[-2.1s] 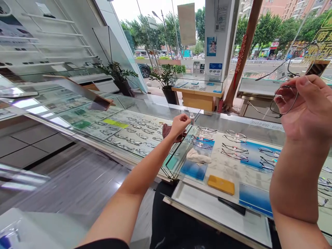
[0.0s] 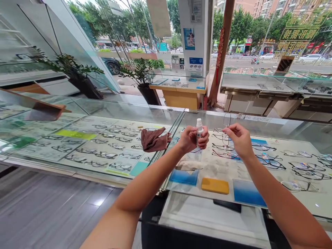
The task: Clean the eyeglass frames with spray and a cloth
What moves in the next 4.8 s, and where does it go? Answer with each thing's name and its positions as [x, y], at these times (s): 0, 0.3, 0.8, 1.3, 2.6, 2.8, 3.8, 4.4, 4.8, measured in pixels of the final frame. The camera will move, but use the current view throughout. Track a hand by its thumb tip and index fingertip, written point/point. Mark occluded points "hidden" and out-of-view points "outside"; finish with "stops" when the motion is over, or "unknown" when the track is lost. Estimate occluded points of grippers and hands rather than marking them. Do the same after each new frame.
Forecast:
thin metal-frame eyeglasses: [227, 128] [222, 131] [220, 132] [216, 135] [218, 133] [219, 132] [226, 128] [228, 126] [228, 127]
small white spray bottle: [200, 132] [196, 134] [196, 136] [197, 135] [203, 142] [202, 141] [173, 119] stops
left hand: [200, 129]/[201, 136] [197, 124]/[197, 138] [195, 122]/[194, 140] [198, 121]/[197, 139] [215, 139]/[201, 148] [208, 133]/[200, 144] [177, 120]/[173, 115] [174, 117]/[166, 111] [186, 131]/[180, 139]
right hand: [222, 128]/[226, 131] [219, 131]/[222, 134] [217, 132]/[220, 135] [214, 134]/[217, 138] [217, 132]/[219, 137] [217, 132]/[220, 137] [224, 127]/[226, 130] [226, 124]/[229, 127] [226, 124]/[229, 127]

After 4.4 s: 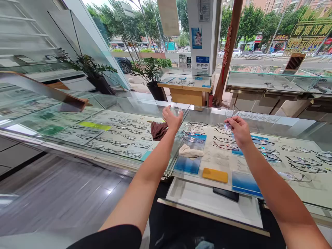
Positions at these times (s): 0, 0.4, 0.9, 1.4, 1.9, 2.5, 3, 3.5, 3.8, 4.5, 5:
thin metal-frame eyeglasses: [228, 120] [229, 121] [228, 121] [227, 120] [237, 107] [248, 86] [244, 87] [243, 81] [240, 82] stops
beige cleaning cloth: [190, 151] [190, 151] [195, 154] [197, 152] [204, 124] [230, 104] [229, 99] [230, 104] [228, 103] [228, 105] [229, 107]
left hand: [180, 112]/[173, 106] [190, 124]/[184, 130] [191, 147]/[182, 153] [195, 156]/[195, 152] [211, 115]/[210, 120] [229, 91]/[231, 96] [230, 85]/[233, 92] [236, 96]/[229, 94] [236, 92]/[233, 88] [238, 95]/[233, 96] [240, 100]/[235, 106]
right hand: [226, 118]/[229, 122] [227, 118]/[230, 121] [226, 118]/[229, 122] [226, 118]/[227, 123] [235, 101]/[237, 107] [244, 81]/[247, 90] [241, 83]/[243, 90] [236, 84]/[239, 90] [234, 85]/[237, 92] [237, 85]/[239, 91] [237, 86]/[239, 92]

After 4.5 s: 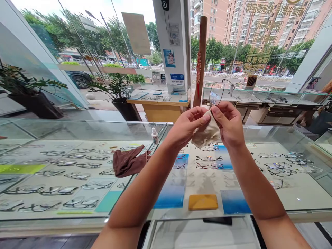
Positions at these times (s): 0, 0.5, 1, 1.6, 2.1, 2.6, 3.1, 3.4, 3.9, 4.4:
thin metal-frame eyeglasses: [215, 103] [214, 104] [214, 103] [214, 102] [214, 103] [211, 105] [214, 111] [209, 120] stops
beige cleaning cloth: [206, 129] [207, 131] [206, 127] [206, 125] [209, 128] [206, 128] [203, 122] [197, 120] [198, 125] [199, 124]
left hand: [214, 116]/[209, 115] [216, 121]/[213, 124] [216, 115]/[214, 116] [218, 118]/[213, 119] [214, 113]/[211, 124] [214, 113]/[208, 122] [197, 102]/[202, 117] [192, 99]/[199, 114] [208, 116]/[203, 113] [205, 110]/[201, 113]
right hand: [212, 107]/[215, 110] [211, 108]/[215, 112] [210, 107]/[211, 109] [212, 102]/[211, 108] [213, 103]/[215, 109] [207, 109]/[209, 112] [211, 108]/[212, 113] [203, 120]/[208, 124] [204, 122]/[208, 128] [203, 122]/[202, 126]

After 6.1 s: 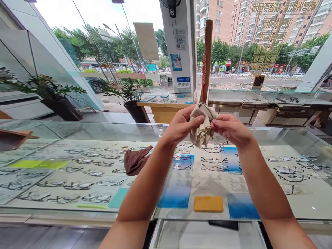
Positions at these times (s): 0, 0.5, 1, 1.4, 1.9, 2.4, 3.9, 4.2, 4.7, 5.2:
thin metal-frame eyeglasses: [213, 123] [212, 121] [211, 115] [204, 121] [235, 111] [231, 114] [222, 125] [220, 126] [213, 105] [206, 102]
beige cleaning cloth: [202, 126] [200, 124] [194, 118] [194, 116] [202, 148] [212, 186] stops
left hand: [209, 116]/[206, 117] [194, 96]/[197, 113] [186, 101]/[194, 99] [184, 103]/[192, 102] [215, 134]/[215, 142] [228, 189]/[227, 187] [215, 127]/[212, 107] [220, 134]/[218, 114] [207, 117]/[199, 99] [201, 110]/[194, 97]
right hand: [211, 121]/[211, 126] [209, 121]/[209, 126] [208, 115]/[211, 121] [204, 126]/[201, 127] [229, 111]/[233, 119] [225, 114]/[233, 122] [224, 124]/[228, 130] [223, 126]/[227, 134] [226, 116]/[226, 104] [221, 112]/[224, 98]

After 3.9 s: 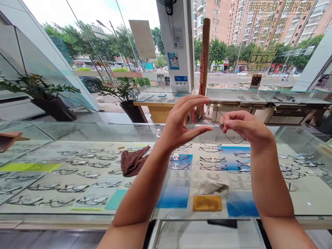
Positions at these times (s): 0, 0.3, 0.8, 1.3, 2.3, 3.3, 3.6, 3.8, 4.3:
thin metal-frame eyeglasses: [220, 124] [219, 125] [212, 105] [205, 101] [211, 99] [212, 97] [211, 97] [210, 97] [207, 98]
left hand: [214, 126]/[210, 106] [218, 133]/[216, 113] [206, 116]/[197, 98] [199, 109]/[192, 96] [199, 107]/[188, 93] [198, 108]/[188, 92] [200, 109]/[189, 92] [200, 109]/[188, 92] [206, 110]/[184, 95]
right hand: [223, 123]/[226, 130] [221, 125]/[226, 133] [225, 116]/[224, 103] [219, 111]/[222, 97] [221, 105]/[226, 94] [228, 109]/[235, 95] [227, 110]/[235, 95] [228, 111]/[235, 92] [226, 109]/[229, 96]

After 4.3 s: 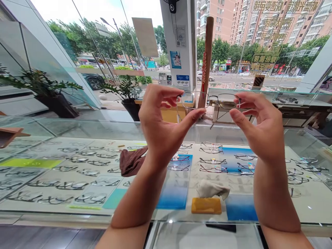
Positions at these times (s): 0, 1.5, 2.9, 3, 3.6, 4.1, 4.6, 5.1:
thin metal-frame eyeglasses: [209, 99] [211, 96] [212, 98] [212, 98] [214, 101] [214, 102] stops
left hand: [207, 111]/[185, 95] [202, 109]/[189, 88] [205, 108]/[184, 90] [206, 109]/[185, 90] [210, 109]/[187, 87] [208, 111]/[186, 86] [209, 110]/[190, 89] [210, 112]/[191, 87]
right hand: [229, 110]/[232, 96] [228, 112]/[236, 87] [248, 99]/[238, 85] [248, 98]/[237, 88] [244, 100]/[236, 90] [245, 98]/[236, 94] [262, 89]/[245, 100] [256, 83]/[242, 105]

